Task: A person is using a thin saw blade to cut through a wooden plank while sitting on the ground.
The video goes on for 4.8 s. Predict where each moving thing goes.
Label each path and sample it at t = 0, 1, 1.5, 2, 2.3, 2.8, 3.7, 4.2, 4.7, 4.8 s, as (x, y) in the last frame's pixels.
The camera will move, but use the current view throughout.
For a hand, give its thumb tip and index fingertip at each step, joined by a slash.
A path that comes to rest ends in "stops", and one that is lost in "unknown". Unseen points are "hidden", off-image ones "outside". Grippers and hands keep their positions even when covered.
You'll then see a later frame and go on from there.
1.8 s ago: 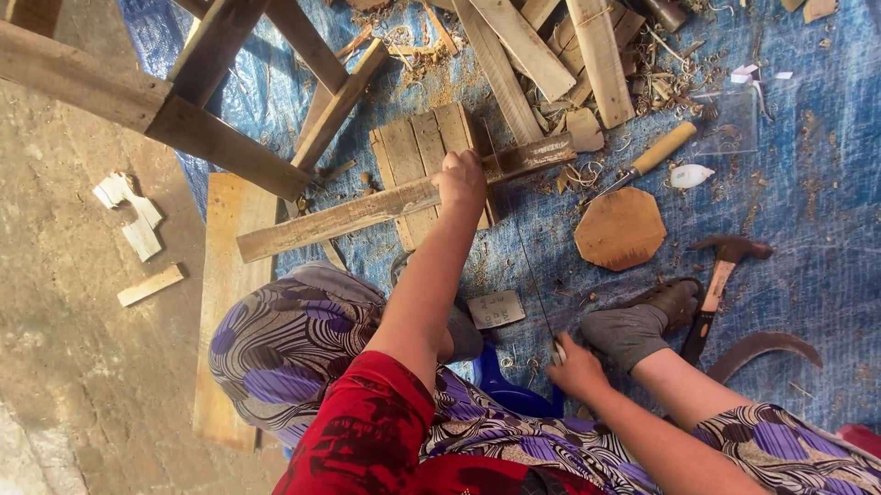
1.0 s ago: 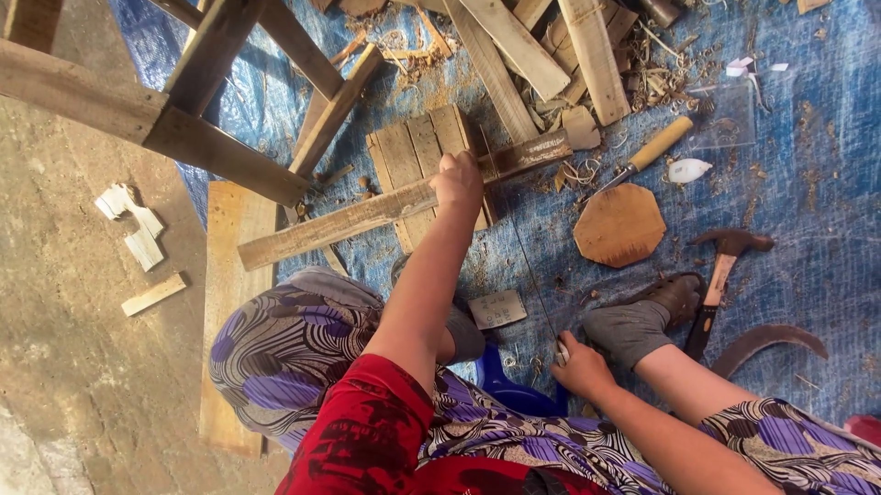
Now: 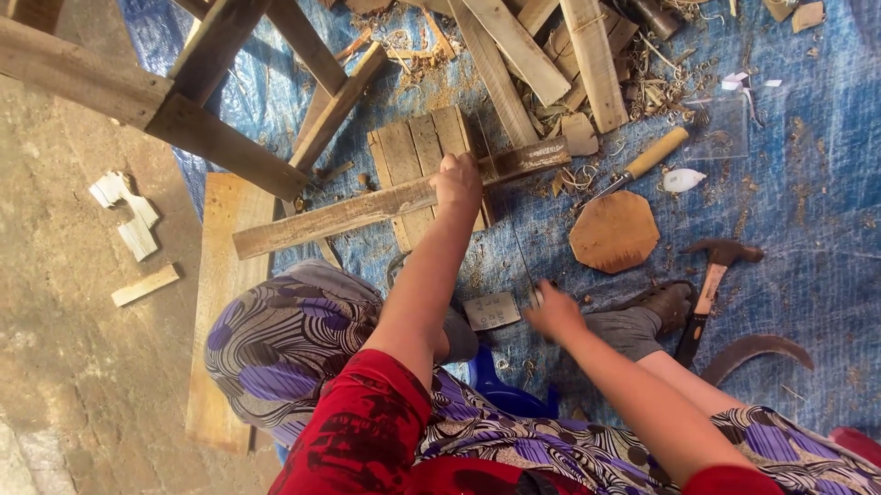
long narrow wooden plank: (402, 199) (405, 199) (405, 197) (408, 198) (408, 195) (411, 204) (445, 207) (449, 201) stops
thin-bladed hand saw: (512, 224) (491, 167) (520, 250) (528, 236) (527, 234) (542, 253) (560, 276) (563, 279) (559, 272) (558, 273)
left hand: (468, 180)/(460, 174) (468, 179)/(460, 173) (471, 178)/(462, 170) (450, 175)/(444, 156) (438, 189)/(435, 168) (448, 185)/(435, 174) (477, 206)/(468, 185) (479, 207)/(468, 180) (467, 192)/(466, 183) (466, 192)/(467, 181)
right hand: (526, 314)/(540, 288) (506, 245)/(517, 230) (543, 350)/(551, 326) (550, 348)/(555, 324) (549, 349)/(555, 324) (576, 364)/(583, 338) (606, 395)/(614, 365) (600, 393)/(609, 362) stops

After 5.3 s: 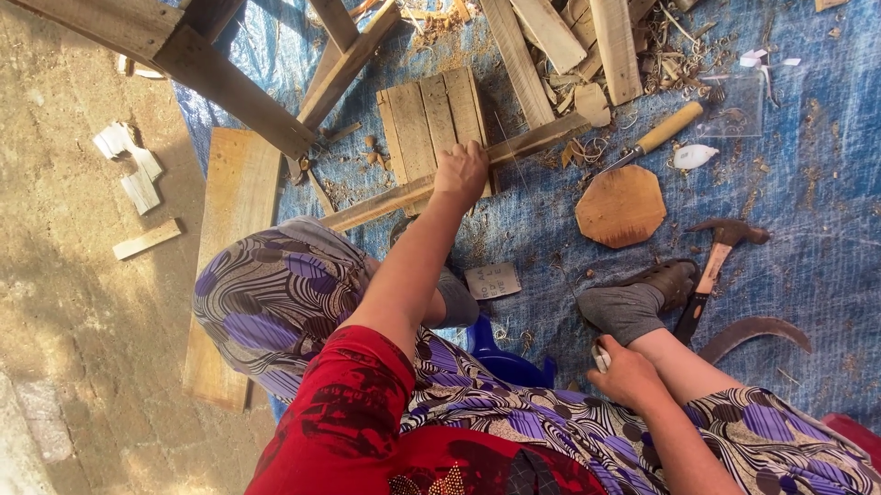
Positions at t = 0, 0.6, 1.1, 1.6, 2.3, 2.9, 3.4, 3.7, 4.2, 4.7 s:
long narrow wooden plank: (447, 179) (421, 178) (425, 176) (420, 178) (418, 171) stops
thin-bladed hand saw: (555, 258) (561, 263) (552, 259) (501, 154) (512, 176) (527, 228) (518, 192) (521, 212) (517, 199) (501, 148)
left hand: (472, 169)/(470, 153) (478, 168)/(478, 132) (481, 158)/(476, 138) stops
right hand: (597, 376)/(602, 343) (597, 376)/(602, 343) (588, 375)/(594, 344) (516, 261)/(529, 244) (523, 262)/(534, 245) (542, 331)/(550, 307) (525, 289)/(539, 269) (529, 325)/(543, 302) (520, 301)/(534, 278) (508, 246)/(520, 227)

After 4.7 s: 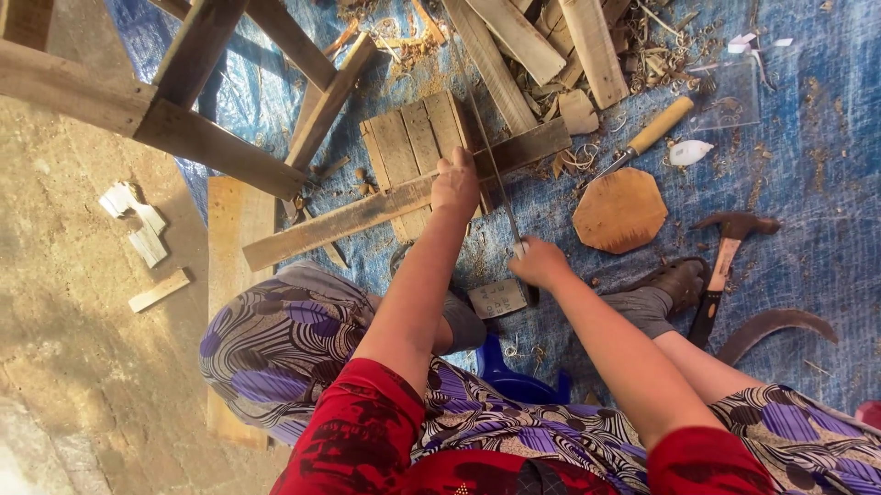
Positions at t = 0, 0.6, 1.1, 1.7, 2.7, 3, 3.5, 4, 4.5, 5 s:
thin-bladed hand saw: (491, 165) (519, 229) (511, 212) (493, 158) (512, 210) (511, 203) (512, 170) (553, 186) (563, 166) (539, 181)
left hand: (462, 182)/(459, 160) (465, 183)/(460, 162) (463, 183)/(460, 164) (462, 183)/(458, 161) (465, 184)/(461, 159) (468, 183)/(463, 158) (466, 187)/(464, 163) (441, 207)/(430, 171) (445, 186)/(438, 184) (466, 182)/(455, 150)
right hand: (511, 264)/(522, 241) (541, 341)/(552, 314) (529, 317)/(541, 293) (512, 254)/(518, 250) (523, 318)/(537, 294) (525, 315)/(537, 297) (535, 282)/(544, 277) (552, 301)/(567, 293) (553, 289)/(573, 277) (549, 290)/(563, 275)

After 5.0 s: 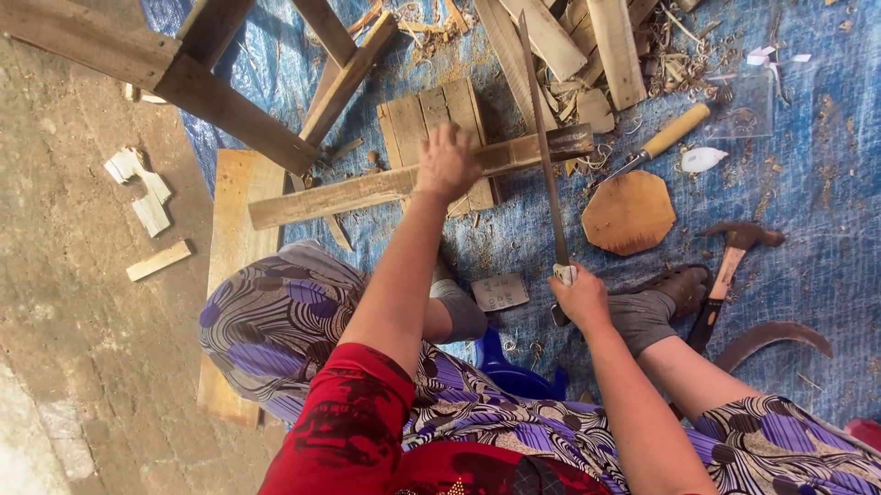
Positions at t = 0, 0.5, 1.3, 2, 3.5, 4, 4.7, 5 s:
thin-bladed hand saw: (548, 172) (525, 175) (520, 175) (527, 210) (508, 144) (526, 211) (529, 224) (505, 133)
left hand: (475, 167)/(467, 134) (492, 155)/(486, 145) (488, 156)/(485, 144) (486, 152)/(485, 139) (481, 153)/(482, 139) (482, 155)/(482, 138) stops
right hand: (549, 281)/(564, 268) (535, 283)/(547, 271) (532, 269)/(544, 256) (546, 306)/(555, 295) (529, 236)/(541, 229) (544, 318)/(556, 306) (545, 329)/(553, 318) (516, 231)/(525, 228)

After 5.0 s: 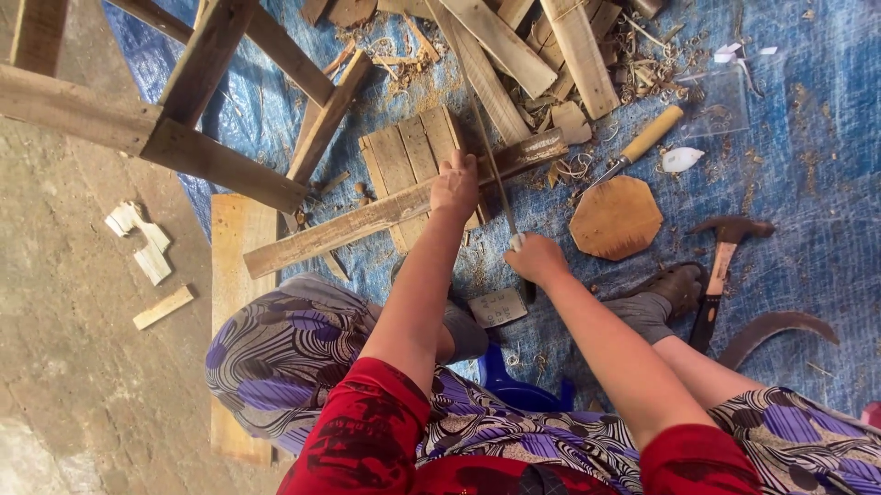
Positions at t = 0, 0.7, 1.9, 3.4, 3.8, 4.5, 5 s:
thin-bladed hand saw: (490, 158) (494, 162) (492, 158) (497, 190) (512, 232) (512, 232) (483, 144)
left hand: (466, 185)/(467, 167) (464, 150)/(452, 149) (465, 156)/(452, 132) stops
right hand: (511, 254)/(520, 249) (510, 250)/(522, 237) (502, 250)/(510, 241) (526, 295)/(545, 278) (542, 339)/(555, 322) (534, 335)/(548, 321) (502, 244)/(514, 243)

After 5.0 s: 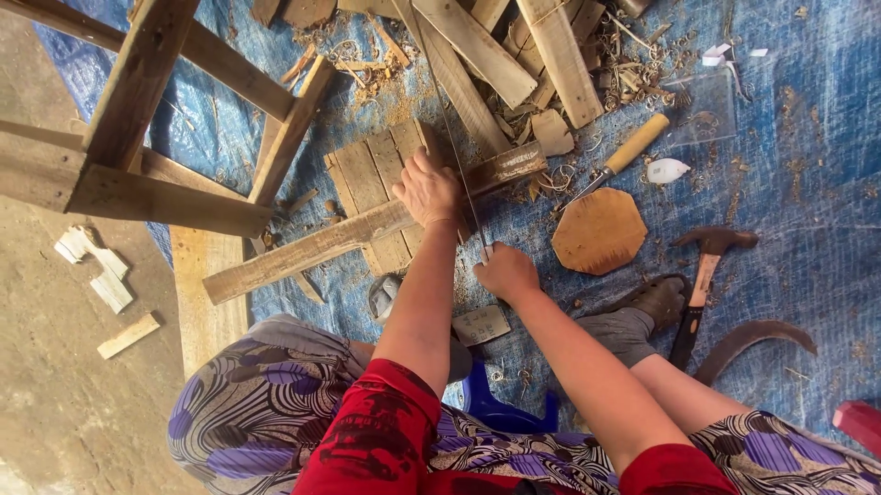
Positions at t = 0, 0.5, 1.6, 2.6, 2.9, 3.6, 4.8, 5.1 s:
thin-bladed hand saw: (457, 161) (488, 236) (468, 189) (497, 246) (508, 243) (511, 248) (491, 255) (471, 215)
left hand: (441, 172)/(423, 148) (443, 170)/(425, 147) (438, 170)/(421, 149) (442, 166)/(426, 147) (402, 180)/(382, 171) (413, 231)/(408, 213) (453, 176)/(441, 181) (451, 180)/(440, 185)
right hand: (481, 264)/(493, 261) (521, 339)/(532, 323) (496, 288)/(511, 281) (527, 349)/(535, 334) (537, 343)/(545, 332) (541, 346)/(550, 330) (519, 360)/(534, 338) (497, 307)/(513, 301)

